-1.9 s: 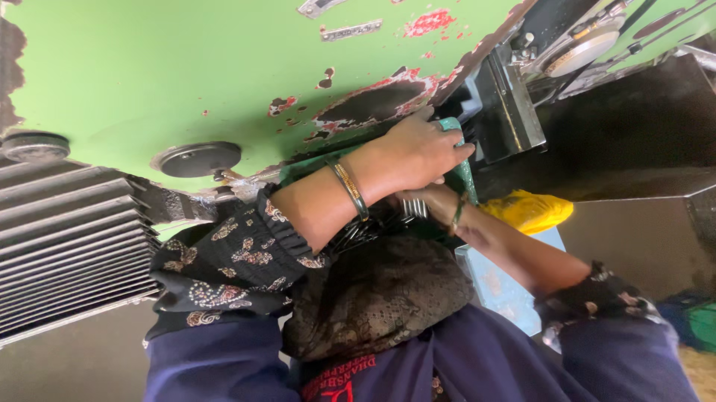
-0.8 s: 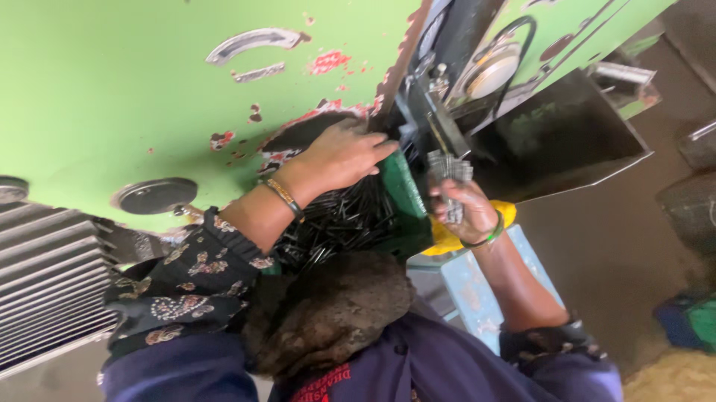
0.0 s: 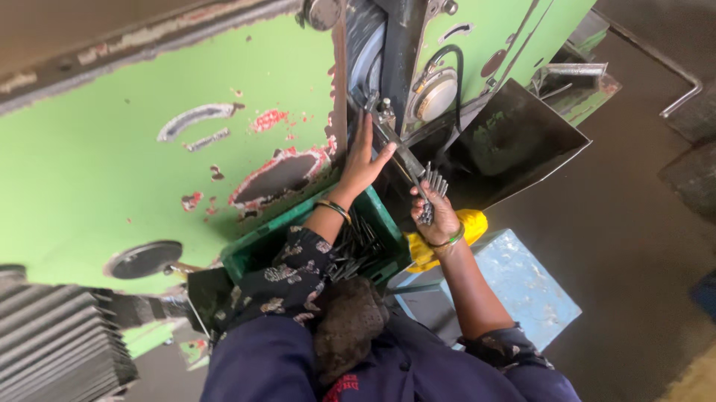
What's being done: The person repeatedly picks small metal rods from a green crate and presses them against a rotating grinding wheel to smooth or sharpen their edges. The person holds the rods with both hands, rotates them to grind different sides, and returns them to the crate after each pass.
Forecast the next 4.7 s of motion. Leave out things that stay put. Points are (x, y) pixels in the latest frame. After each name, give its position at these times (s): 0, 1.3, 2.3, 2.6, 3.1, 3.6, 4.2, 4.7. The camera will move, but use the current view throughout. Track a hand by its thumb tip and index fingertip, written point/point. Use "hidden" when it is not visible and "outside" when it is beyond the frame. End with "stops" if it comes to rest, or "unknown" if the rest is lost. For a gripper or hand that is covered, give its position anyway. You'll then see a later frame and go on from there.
bunch of small metal rods: (432, 193) (442, 194) (443, 198) (441, 197) (442, 200) (437, 201) (441, 198) (444, 201)
left hand: (395, 150)/(365, 112) (394, 149)/(375, 113) (401, 154)/(371, 112) (408, 174)/(371, 115) (393, 150)/(373, 115) (407, 172)/(370, 114) (409, 175)/(370, 117) (399, 157)/(372, 115)
right hand: (427, 184)/(423, 182) (451, 183)/(441, 188) (441, 181)/(437, 173) (440, 182)/(435, 174) (440, 185)/(439, 189) (436, 187)/(430, 189) (441, 182)/(437, 179) (440, 187)/(438, 180)

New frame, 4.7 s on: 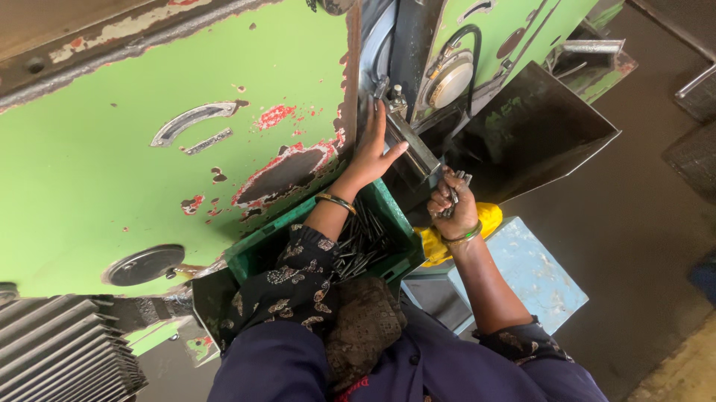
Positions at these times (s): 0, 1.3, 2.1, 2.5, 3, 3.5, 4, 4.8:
left hand: (406, 145)/(378, 100) (404, 137)/(378, 99) (402, 140)/(379, 101) (404, 141)/(378, 99) (408, 147)/(378, 101) (418, 169)/(375, 100) (402, 140)/(378, 101) (406, 144)/(379, 100)
right hand: (449, 176)/(447, 169) (450, 172)/(444, 165) (450, 174)/(445, 170) (443, 177)/(435, 184) (447, 177)/(442, 175) (450, 172)/(443, 166) (450, 173)/(448, 177) (449, 173)/(444, 173)

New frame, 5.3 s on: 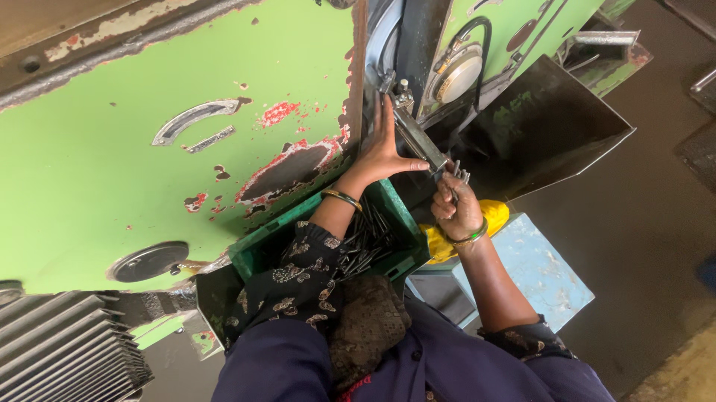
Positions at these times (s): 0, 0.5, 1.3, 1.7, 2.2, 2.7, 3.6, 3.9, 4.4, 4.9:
left hand: (426, 168)/(381, 94) (411, 138)/(386, 95) (412, 138)/(385, 94) (423, 159)/(383, 95) (413, 143)/(384, 95) (406, 131)/(385, 95) (420, 153)/(382, 95) (422, 163)/(382, 95) (408, 136)/(384, 95) (425, 166)/(384, 95)
right hand: (450, 174)/(450, 183) (450, 172)/(450, 179) (455, 170)/(450, 164) (463, 167)/(453, 157) (460, 169)/(451, 166) (456, 172)/(448, 180) (457, 170)/(462, 157) (476, 164)/(465, 160) (464, 171)/(451, 151) (459, 172)/(442, 160)

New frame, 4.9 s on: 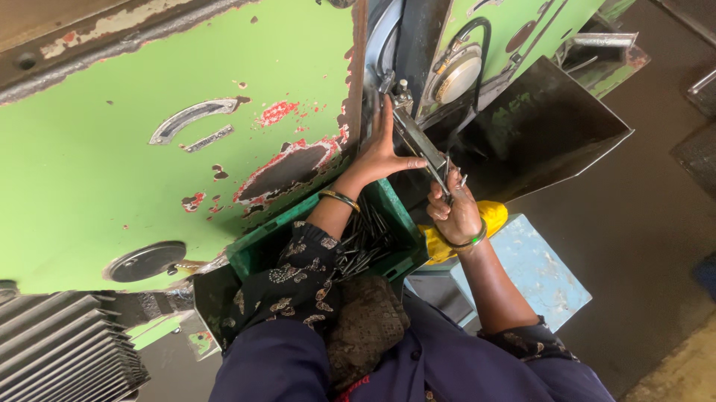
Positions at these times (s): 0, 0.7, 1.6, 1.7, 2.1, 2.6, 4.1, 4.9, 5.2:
left hand: (424, 167)/(383, 96) (421, 164)/(382, 96) (406, 133)/(385, 94) (411, 140)/(385, 94) (413, 145)/(383, 96) (422, 169)/(380, 97) (413, 143)/(385, 94) (412, 144)/(385, 94) (406, 137)/(385, 97)
right hand: (458, 173)/(441, 161) (456, 170)/(444, 155) (453, 172)/(447, 182) (450, 175)/(447, 181) (450, 174)/(446, 177) (456, 170)/(456, 159) (458, 171)/(443, 154) (456, 171)/(445, 161) (461, 170)/(445, 173)

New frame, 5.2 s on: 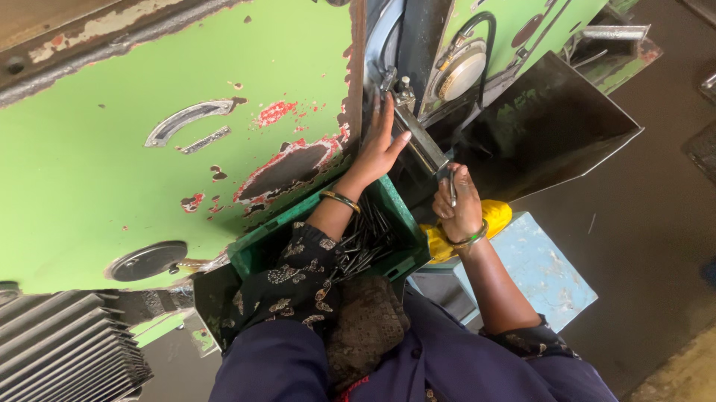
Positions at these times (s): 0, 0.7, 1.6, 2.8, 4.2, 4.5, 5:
left hand: (409, 134)/(388, 94) (420, 148)/(388, 92) (410, 129)/(388, 91) (424, 159)/(387, 95) (406, 128)/(388, 92) (422, 132)/(393, 87) (368, 218)/(383, 179)
right hand: (465, 168)/(449, 171) (456, 172)/(452, 176) (453, 173)/(455, 165) (456, 169)/(446, 150) (456, 165)/(441, 158) (460, 161)/(445, 152) (474, 168)/(475, 151)

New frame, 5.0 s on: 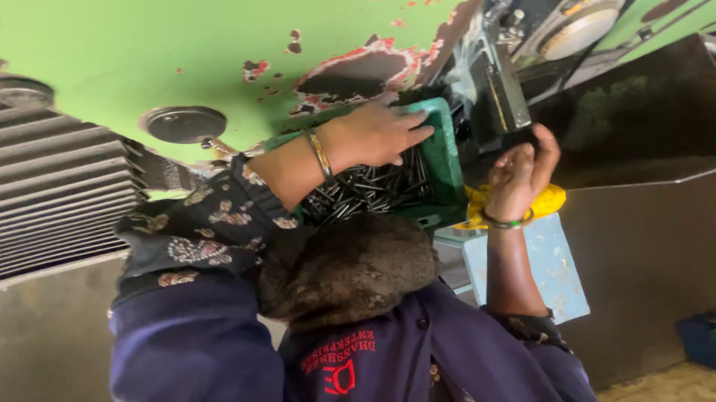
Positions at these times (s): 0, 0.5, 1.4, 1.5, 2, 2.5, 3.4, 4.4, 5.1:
bunch of small metal rods: hidden hidden hidden hidden hidden hidden (400, 193) (404, 181) (508, 150)
left hand: (399, 165)/(429, 130) (424, 148)/(438, 127) (446, 173)/(460, 146) (447, 172)/(464, 144) (441, 171)/(455, 147) (439, 163)/(454, 141) (435, 171)/(454, 142) (420, 151)/(446, 124) (525, 59)/outside
right hand: (528, 148)/(536, 132) (402, 182)/(383, 166) (376, 178)/(365, 165) (375, 179)/(364, 166) (371, 176)/(362, 163) (369, 167)/(361, 153) (395, 217)/(382, 204) (400, 194)/(393, 183) (524, 135)/(511, 145)

